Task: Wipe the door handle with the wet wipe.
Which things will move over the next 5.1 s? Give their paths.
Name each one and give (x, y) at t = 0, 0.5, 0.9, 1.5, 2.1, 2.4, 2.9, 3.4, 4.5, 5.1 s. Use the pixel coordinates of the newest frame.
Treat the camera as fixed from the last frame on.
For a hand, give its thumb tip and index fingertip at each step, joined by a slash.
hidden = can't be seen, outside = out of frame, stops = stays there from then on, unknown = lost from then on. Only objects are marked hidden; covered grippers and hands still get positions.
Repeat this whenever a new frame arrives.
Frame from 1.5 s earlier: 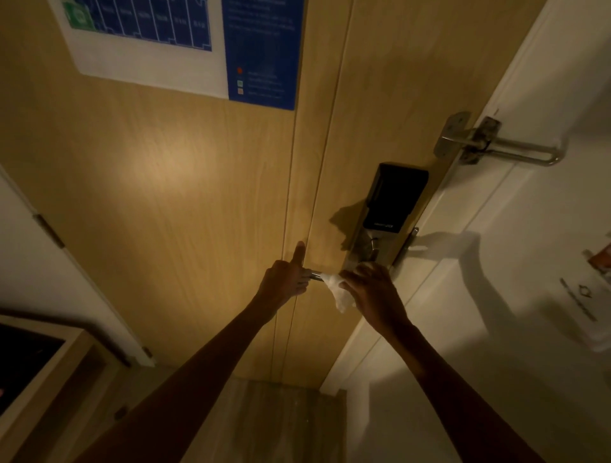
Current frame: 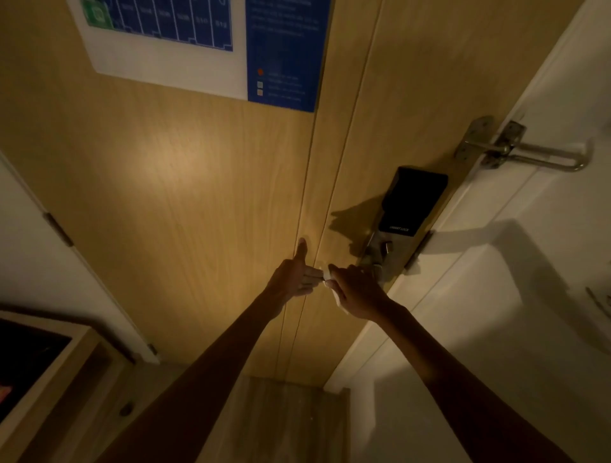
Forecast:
white wet wipe: (335, 292) (340, 298) (347, 294) (326, 279) (338, 282) (329, 278) (329, 277) (363, 307) (367, 292) (351, 284)
right hand: (329, 282)/(329, 271) (326, 279)/(330, 279) (325, 268)/(331, 271) (324, 279)/(325, 276) (340, 290)/(337, 281) (328, 290)/(327, 280) (333, 291)/(329, 273) (374, 284)/(376, 275) (364, 294)/(360, 277) (349, 279)/(344, 275)

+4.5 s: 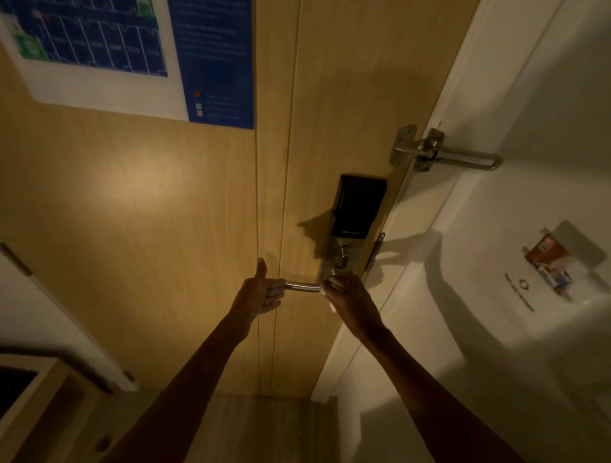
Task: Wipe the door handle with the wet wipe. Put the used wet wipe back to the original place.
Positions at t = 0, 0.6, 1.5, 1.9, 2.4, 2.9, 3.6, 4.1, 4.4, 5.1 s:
white wet wipe: (329, 297) (311, 290) (301, 288) (330, 318) (327, 337) (174, 381) outside outside outside outside
left hand: (261, 260)/(288, 282) (260, 255)/(283, 287) (257, 259)/(286, 284) (258, 261)/(283, 289) (256, 307)/(266, 320) (126, 408)/(132, 401) outside outside outside outside
right hand: (327, 299)/(322, 283) (308, 286)/(305, 282) (307, 287)/(304, 281) (335, 305)/(332, 292) (333, 311)/(332, 306) (173, 351)/(161, 349) outside outside outside outside

